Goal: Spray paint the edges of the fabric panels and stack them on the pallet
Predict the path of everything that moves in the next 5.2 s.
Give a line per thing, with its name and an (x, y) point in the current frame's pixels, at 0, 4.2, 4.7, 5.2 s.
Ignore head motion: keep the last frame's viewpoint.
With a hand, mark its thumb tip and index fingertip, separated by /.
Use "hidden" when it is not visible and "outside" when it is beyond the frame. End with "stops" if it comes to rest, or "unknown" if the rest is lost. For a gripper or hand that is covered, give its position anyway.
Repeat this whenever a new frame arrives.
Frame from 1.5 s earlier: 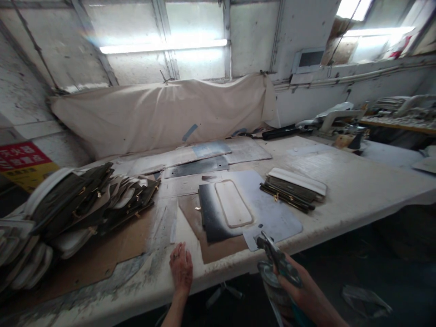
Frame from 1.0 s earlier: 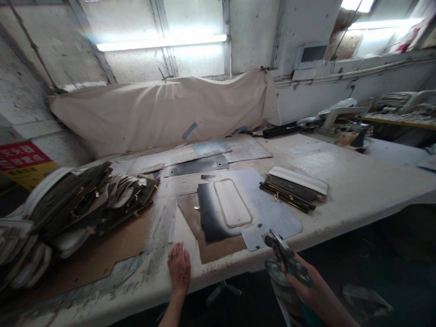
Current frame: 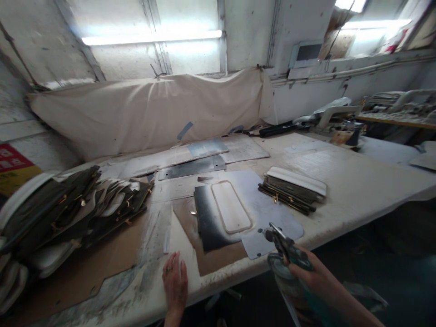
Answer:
metal spray gun with teal handle: (288, 262) (226, 201) (233, 213) (224, 205)
right hand: (289, 265)/(287, 265) (223, 193)/(223, 193) (231, 205)/(230, 205) (219, 197)/(220, 197)

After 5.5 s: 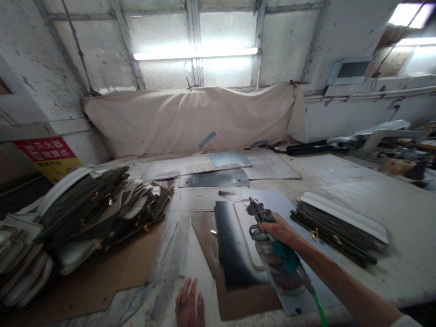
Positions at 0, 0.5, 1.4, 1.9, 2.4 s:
metal spray gun with teal handle: (272, 242) (285, 267) (309, 315) outside outside
right hand: (264, 227)/(265, 227) (276, 250)/(277, 252) (311, 316)/(306, 310) outside/(318, 324) outside/(318, 325)

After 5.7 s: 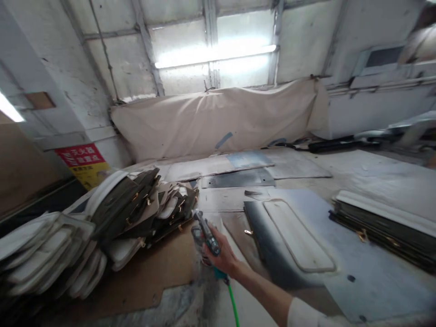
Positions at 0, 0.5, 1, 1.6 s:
metal spray gun with teal handle: (209, 245) (213, 242) (218, 240) (218, 240)
right hand: (207, 246)/(203, 234) (217, 256)/(224, 220) (300, 272)/(290, 253) (402, 314)/(374, 296)

